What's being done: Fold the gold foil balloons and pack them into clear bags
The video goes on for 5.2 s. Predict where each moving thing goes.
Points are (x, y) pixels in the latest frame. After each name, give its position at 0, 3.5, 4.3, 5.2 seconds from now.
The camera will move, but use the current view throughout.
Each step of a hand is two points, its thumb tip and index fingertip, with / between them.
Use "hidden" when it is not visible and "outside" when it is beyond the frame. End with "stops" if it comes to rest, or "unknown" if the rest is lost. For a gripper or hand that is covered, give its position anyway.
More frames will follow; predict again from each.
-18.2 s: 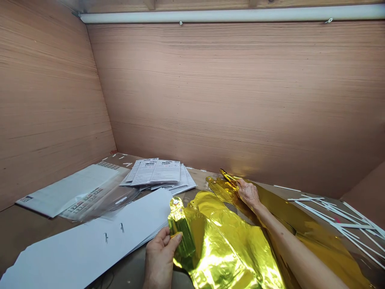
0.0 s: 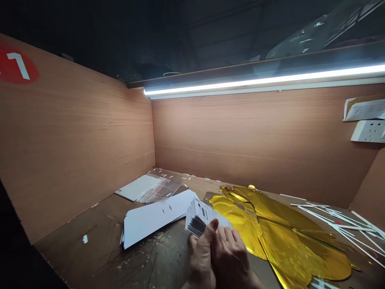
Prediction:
stack of packaged balloons: (208, 223) outside outside outside
left hand: (216, 226)/(209, 221) outside outside outside/(227, 284)
right hand: (216, 231)/(214, 226) (255, 288)/(247, 274) outside/(260, 280) outside

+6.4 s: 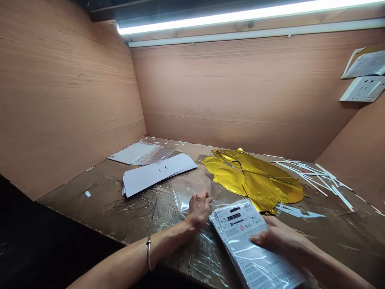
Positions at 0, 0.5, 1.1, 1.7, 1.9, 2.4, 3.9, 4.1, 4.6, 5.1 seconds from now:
stack of packaged balloons: (253, 247) (251, 246) (242, 251) (243, 247) (243, 248) (237, 243) (227, 218) (229, 216) stops
clear plastic bag: (199, 225) (198, 220) (183, 209) (187, 213) (187, 213) (197, 202) (201, 166) (203, 164) (204, 168) (204, 165)
left hand: (210, 198)/(211, 205) (212, 208)/(212, 207) (214, 212)/(214, 214) (219, 211)/(216, 214) (221, 217)/(218, 219) (192, 208)/(190, 197) (188, 201)/(191, 203) (195, 204)/(194, 203) (199, 199)/(197, 204) (197, 198)/(199, 199)
right hand: (258, 240)/(243, 226) (254, 240)/(241, 227) (266, 255)/(234, 216) (255, 250)/(233, 202) (252, 248)/(229, 209) (255, 246)/(229, 220) (240, 217)/(226, 194) (243, 217)/(229, 194) (245, 219)/(229, 198) (244, 217)/(229, 195)

